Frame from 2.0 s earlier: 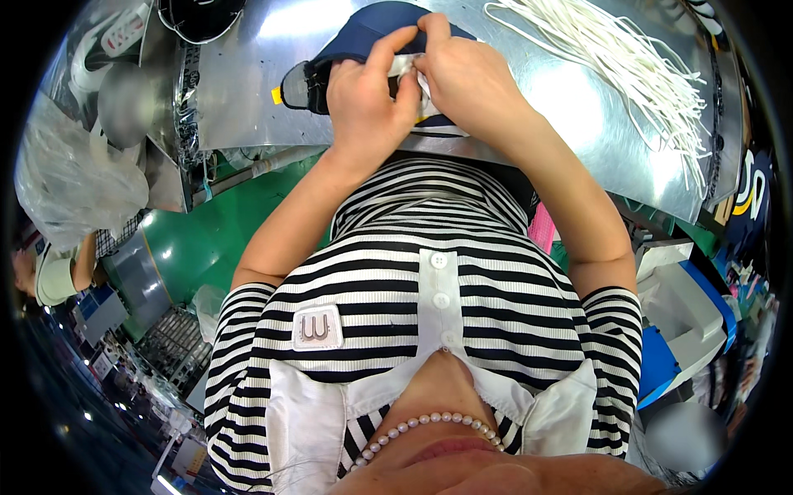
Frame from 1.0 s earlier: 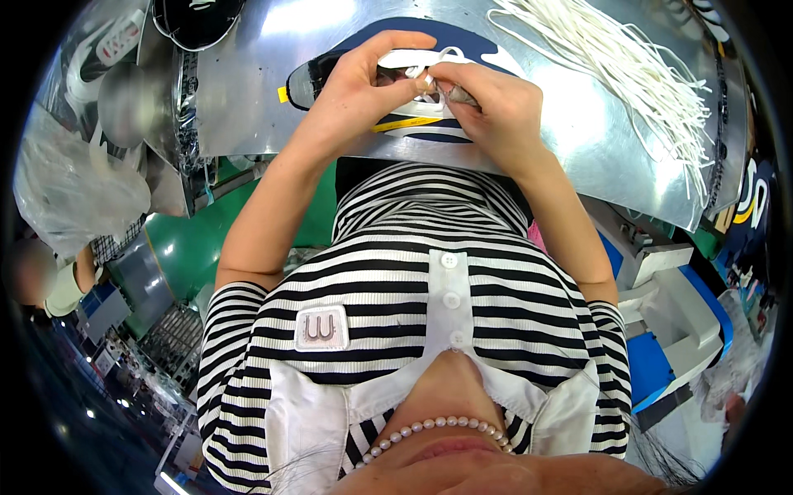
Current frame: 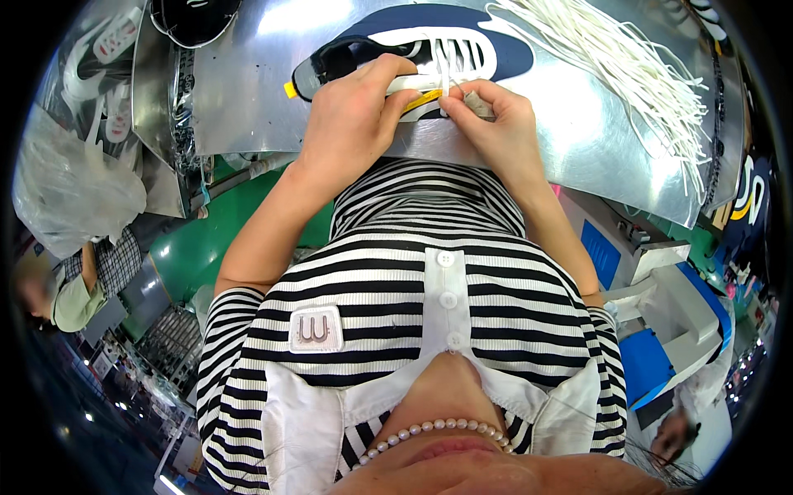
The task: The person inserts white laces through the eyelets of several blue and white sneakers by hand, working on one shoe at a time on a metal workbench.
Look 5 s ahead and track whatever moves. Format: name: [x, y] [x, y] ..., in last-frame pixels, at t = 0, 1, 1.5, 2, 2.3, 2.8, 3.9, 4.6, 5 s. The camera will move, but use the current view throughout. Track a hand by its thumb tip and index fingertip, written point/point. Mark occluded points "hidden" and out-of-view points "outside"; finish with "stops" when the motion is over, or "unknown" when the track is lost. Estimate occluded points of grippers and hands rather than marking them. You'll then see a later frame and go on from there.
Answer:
navy and white sneaker upper: [411, 62] [419, 57] [421, 80] [419, 80] [389, 86] [190, 34] outside stops
white shoelace: [454, 59] [455, 55] [465, 88] [475, 90] [447, 73] [195, 38] outside stops
small lacing hook tool: [476, 105] [460, 95] [512, 47] [517, 44] [492, 29] hidden [609, 36] outside outside
left hand: [416, 94]/[408, 74] [435, 104]/[433, 77] [436, 125]/[434, 103] [360, 145]/[336, 115] [326, 117]/[355, 95] outside outside outside [245, 29]/outside
right hand: [443, 105]/[448, 103] [454, 98]/[464, 95] [496, 48]/[498, 33] [500, 51]/[507, 35] [475, 33]/[467, 21] [512, 56]/[501, 52] [591, 26]/[591, 27] outside unknown

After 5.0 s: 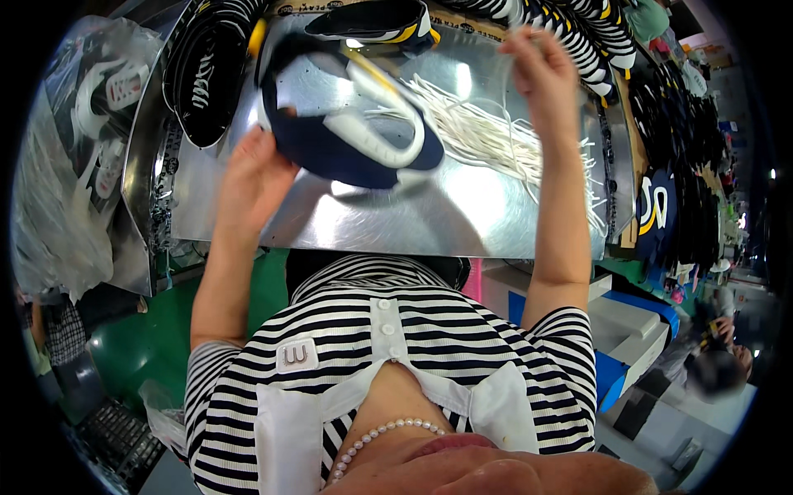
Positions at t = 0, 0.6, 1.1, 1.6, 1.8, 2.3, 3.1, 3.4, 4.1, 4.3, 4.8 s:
navy and white sneaker upper: [349, 114] [348, 169] [367, 147] [358, 150] [357, 152] [346, 155] [348, 136] [319, 113] [353, 155] [346, 157] [344, 157]
white shoelace: [508, 93] [407, 217] [390, 180] [391, 189] [386, 194] [382, 199] [380, 185] [379, 181] [399, 166] [395, 165] [373, 139]
small lacing hook tool: [460, 104] [437, 134] [413, 165] [410, 174] [409, 170] hidden hidden hidden [408, 123] [404, 125] [396, 177]
left hand: [265, 136]/[286, 106] [316, 176]/[315, 161] [369, 135]/[383, 147] [378, 152]/[382, 150] [377, 158]/[379, 152] [374, 164]/[376, 153] [355, 165]/[349, 149] [332, 89]/[332, 67] [366, 157]/[357, 147] [366, 156]/[351, 155] [365, 154]/[349, 154]
right hand: [518, 46]/[512, 39] [408, 184]/[404, 181] [392, 160]/[388, 162] [396, 171]/[397, 165] [402, 169]/[401, 161] [388, 157]/[399, 144] [401, 156]/[404, 155] [387, 263]/[392, 259] [383, 127]/[387, 123] [385, 125]/[391, 113] [386, 172]/[389, 174]

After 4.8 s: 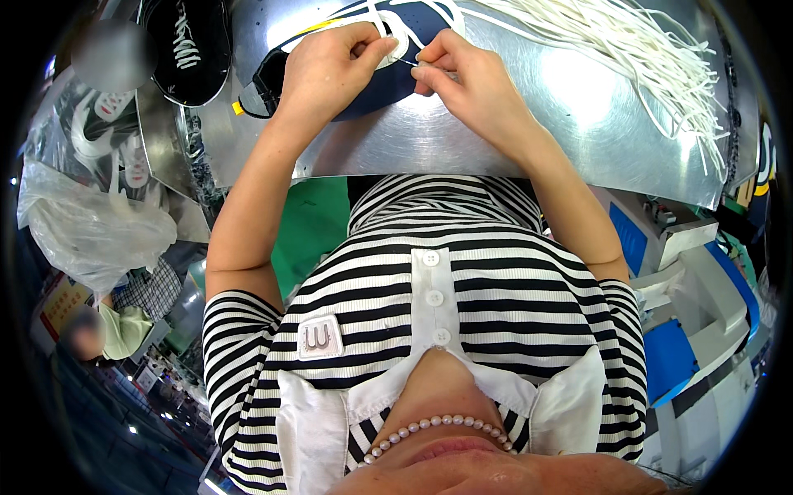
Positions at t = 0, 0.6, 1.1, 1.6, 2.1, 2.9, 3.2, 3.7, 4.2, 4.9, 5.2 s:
navy and white sneaker upper: [353, 62] [357, 67] [337, 75] [351, 81] [359, 78] [403, 65] [388, 68] [390, 70] [378, 70] [388, 72] [381, 69]
white shoelace: [394, 27] [401, 42] [390, 147] [391, 152] [398, 151] [391, 91] [434, 92] [444, 88] [440, 107] [428, 93] [451, 92]
small lacing hook tool: [439, 72] [434, 86] [486, 31] [479, 40] [480, 40] [529, 48] [527, 58] [476, 48] [466, 71] hidden hidden
left hand: [389, 48]/[370, 53] [377, 90]/[389, 67] [365, 96]/[370, 90] [401, 103]/[400, 103] [379, 74]/[385, 71] [235, 113]/[240, 103] [406, 57]/[401, 47] [402, 44]/[405, 63] [416, 63]/[410, 57] [411, 70]/[416, 79] [409, 75]/[410, 70]
right hand: [420, 69]/[428, 69] [419, 89]/[435, 69] [428, 51]/[465, 22] [430, 48]/[466, 35] [431, 45]/[460, 37] [504, 46]/[519, 45] [487, 53]/[482, 43] [436, 53]/[442, 27] [434, 80]/[441, 42] [431, 69]/[440, 44] [442, 31]/[435, 12]

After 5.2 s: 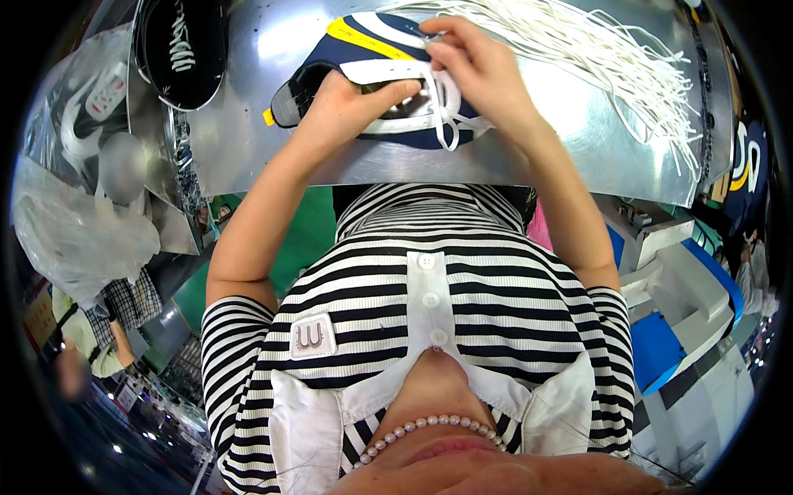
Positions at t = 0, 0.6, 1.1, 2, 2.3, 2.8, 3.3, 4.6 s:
navy and white sneaker upper: [378, 82] [374, 97] [379, 96] [381, 97] [379, 95] [378, 111] [375, 120] [388, 103]
white shoelace: [442, 105] [265, 76] [423, 89] [414, 99] [403, 119] [414, 124] [408, 117] [420, 102]
small lacing hook tool: hidden hidden hidden [446, 130] [398, 100] [435, 83] [425, 77] [473, 91]
left hand: [404, 88]/[404, 84] [90, 169]/[92, 122] [392, 119]/[381, 106] [394, 125]/[391, 113] [393, 139]/[393, 129] [394, 145]/[392, 137] [395, 109]/[364, 75] [390, 93]/[381, 57]
right hand: [438, 48]/[432, 30] [425, 41]/[435, 27] [438, 102]/[438, 77] [428, 130]/[443, 114] [404, 112]/[397, 103] [422, 84]/[413, 66] [391, 88]/[390, 76] [443, 93]/[448, 80]

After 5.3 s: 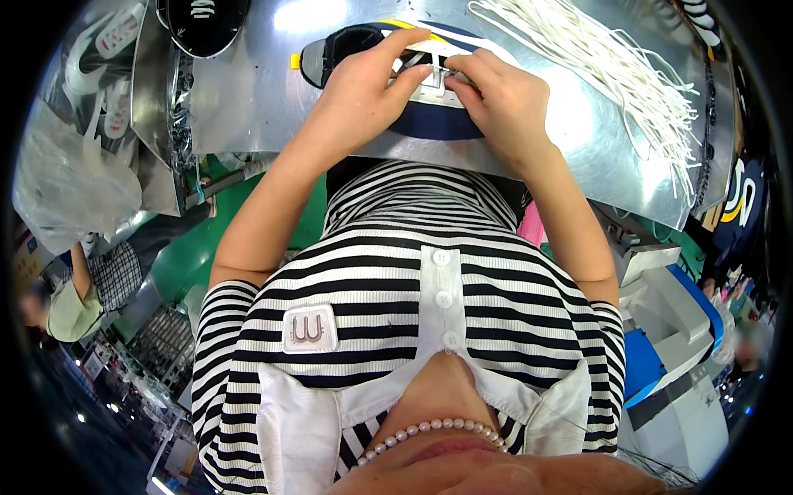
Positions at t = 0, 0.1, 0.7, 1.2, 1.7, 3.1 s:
navy and white sneaker upper: [416, 77] [414, 78] [416, 71] [411, 58] [394, 35] [403, 62]
white shoelace: [439, 69] [435, 70] [448, 69] [440, 54] [433, 48] [450, 56]
small lacing hook tool: [461, 78] [457, 78] [500, 87] [491, 105] hidden hidden
left hand: [421, 74]/[421, 38] [420, 75]/[421, 39] [422, 70]/[418, 26] [423, 90]/[423, 64] [419, 58]/[408, 40] [428, 86]/[416, 67]
right hand: [453, 82]/[451, 69] [453, 81]/[451, 69] [474, 79]/[474, 67] [480, 102]/[488, 96] [463, 154]/[454, 133] [466, 89]/[479, 76]

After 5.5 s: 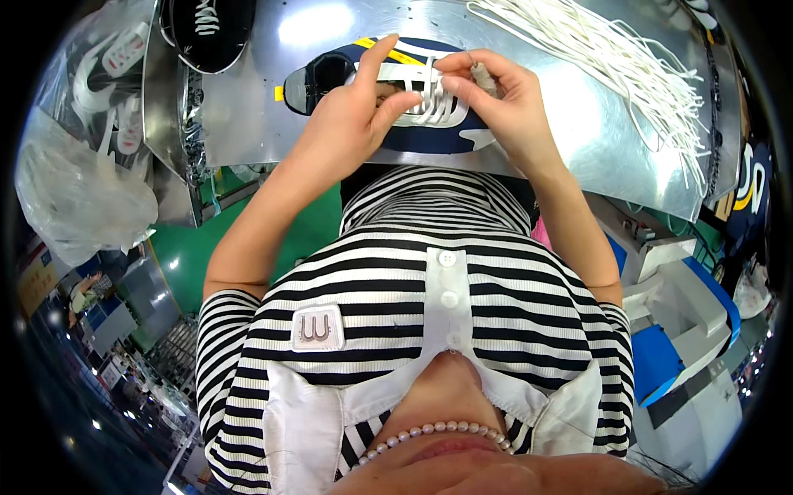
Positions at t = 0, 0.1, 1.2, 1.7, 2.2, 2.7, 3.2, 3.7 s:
navy and white sneaker upper: [403, 94] [398, 93] [387, 93] [388, 101] [397, 85] [402, 84] [404, 70] [402, 79]
white shoelace: [434, 97] [429, 95] [431, 99] [416, 107] [433, 87] [429, 86] [433, 70] [430, 65]
small lacing hook tool: [483, 77] [474, 74] [469, 88] [473, 74] [477, 62] [452, 79] [496, 135] [453, 86]
left hand: [413, 102]/[395, 48] [406, 89]/[382, 38] [413, 87]/[393, 51] [399, 89]/[401, 58] [420, 90]/[403, 35] [413, 73]/[415, 42] [396, 84]/[382, 43] [415, 108]/[404, 85]
right hand: [452, 75]/[444, 61] [439, 81]/[431, 67] [446, 88]/[453, 77] [422, 91]/[428, 61] [455, 64]/[455, 51] [433, 85]/[426, 78] [451, 131]/[446, 116] [416, 86]/[421, 92]

